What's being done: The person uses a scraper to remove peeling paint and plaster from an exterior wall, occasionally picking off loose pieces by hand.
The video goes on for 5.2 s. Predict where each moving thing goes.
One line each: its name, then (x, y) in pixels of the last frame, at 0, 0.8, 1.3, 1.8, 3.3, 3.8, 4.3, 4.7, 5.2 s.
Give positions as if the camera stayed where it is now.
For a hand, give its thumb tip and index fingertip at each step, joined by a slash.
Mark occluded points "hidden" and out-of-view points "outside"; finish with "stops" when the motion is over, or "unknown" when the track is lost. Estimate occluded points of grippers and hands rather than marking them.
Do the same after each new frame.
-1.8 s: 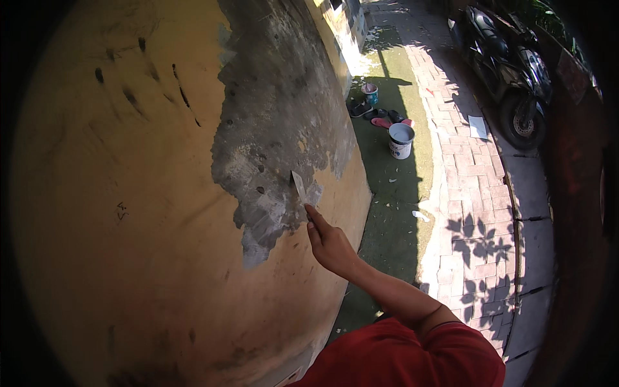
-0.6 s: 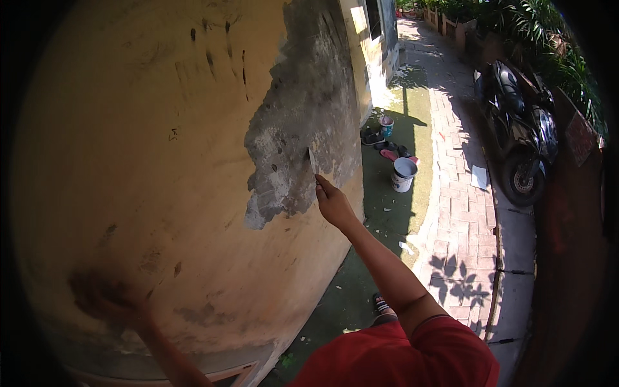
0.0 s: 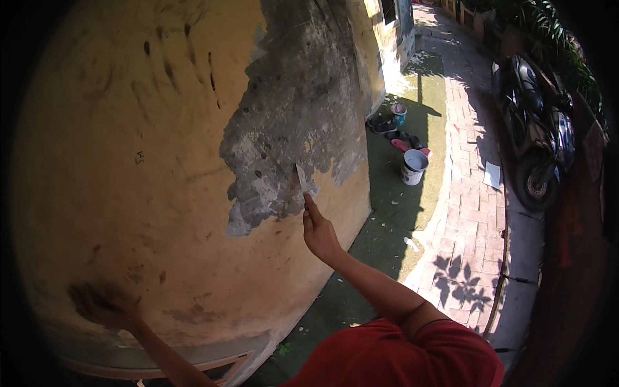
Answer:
metal paint scraper: (304, 188) (314, 162) (317, 160) (305, 172) (303, 180) (327, 157) (307, 172) (302, 176) (321, 161)
right hand: (307, 209)/(309, 190) (312, 185)/(313, 169) (316, 180)/(316, 168) (313, 190)/(313, 175) (308, 199)/(308, 181) (324, 173)/(325, 162) (308, 194)/(308, 182) (308, 191)/(309, 178) (326, 174)/(325, 165)

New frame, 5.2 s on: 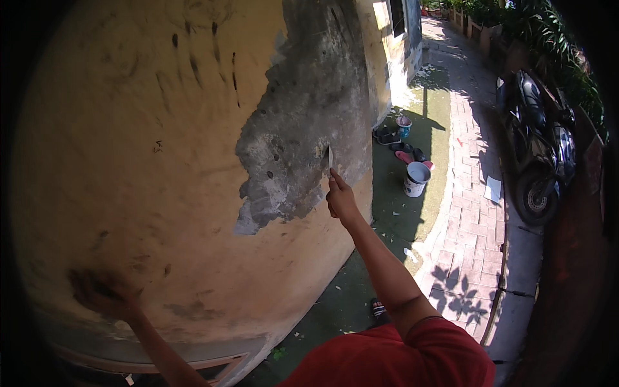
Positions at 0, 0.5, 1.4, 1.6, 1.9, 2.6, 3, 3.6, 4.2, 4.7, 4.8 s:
metal paint scraper: (331, 165) (337, 160) (348, 152) (348, 151) (349, 143) (321, 176) (331, 157) (295, 66) (311, 15) (308, 17) (319, 2)
left hand: (107, 281)/(82, 269) (109, 281)/(84, 272) (103, 278)/(81, 270) (105, 281)/(83, 274) (104, 283)/(82, 275) (103, 280)/(81, 276) (124, 296)/(98, 293) (182, 299)/(150, 295) (180, 293)/(150, 290) stops
right hand: (335, 178)/(334, 169) (342, 168)/(340, 161) (349, 165)/(345, 161) (351, 162)/(347, 159) (351, 155)/(348, 150) (330, 198)/(329, 181) (344, 178)/(343, 156) (311, 83)/(306, 69) (318, 39)/(315, 30) (318, 26)/(315, 20) (322, 19)/(320, 13)

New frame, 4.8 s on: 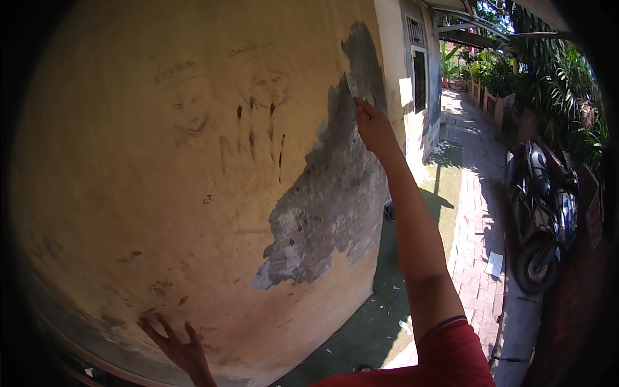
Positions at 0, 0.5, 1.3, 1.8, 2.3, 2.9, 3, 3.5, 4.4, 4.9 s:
metal paint scraper: (355, 95) (346, 104) (363, 292) (330, 281) (286, 283) (338, 320) (351, 332) (300, 316) (298, 320) (290, 324)
left hand: (182, 325)/(155, 313) (182, 326)/(155, 316) (180, 334)/(161, 325) (250, 379)/(252, 383) outside outside outside outside (129, 317)/(104, 307) (128, 314)/(104, 307)
right hand: (356, 113)/(354, 105) (354, 116)/(352, 107) (365, 298)/(368, 290) (345, 286)/(343, 279) (299, 281)/(298, 276) (346, 320)/(348, 315) (356, 331)/(357, 327) (308, 318)/(307, 314) (308, 324)/(306, 320) (301, 326)/(298, 322)

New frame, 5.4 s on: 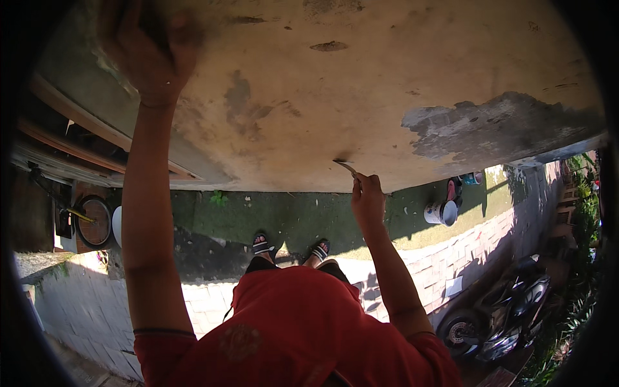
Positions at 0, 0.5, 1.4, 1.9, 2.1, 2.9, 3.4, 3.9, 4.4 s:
metal paint scraper: (351, 170) (351, 170) (341, 181) (343, 174) (332, 173) (343, 175) (331, 170) (336, 173) (342, 172)
left hand: (191, 8)/outside (191, 10)/outside (182, 10)/outside (176, 13)/outside (173, 16)/outside (138, 37)/(112, 10) (155, 31)/(131, 3) (157, 25)/(135, 0) (151, 32)/(131, 5)
right hand: (359, 183)/(360, 177) (355, 183)/(356, 178) (341, 191)/(335, 188) (334, 178)/(333, 170) (327, 183)/(328, 175) (335, 179)/(336, 174) (325, 179)/(327, 173) (332, 178)/(331, 172) (338, 176)/(338, 172)

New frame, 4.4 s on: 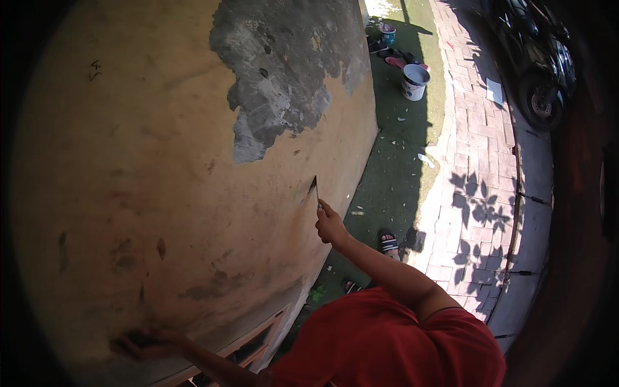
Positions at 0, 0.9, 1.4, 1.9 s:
metal paint scraper: (318, 197) (319, 141) (329, 124) (329, 120)
right hand: (319, 205)/(319, 199) (326, 151)/(320, 141) (332, 141)/(329, 133) (336, 133)/(335, 122)

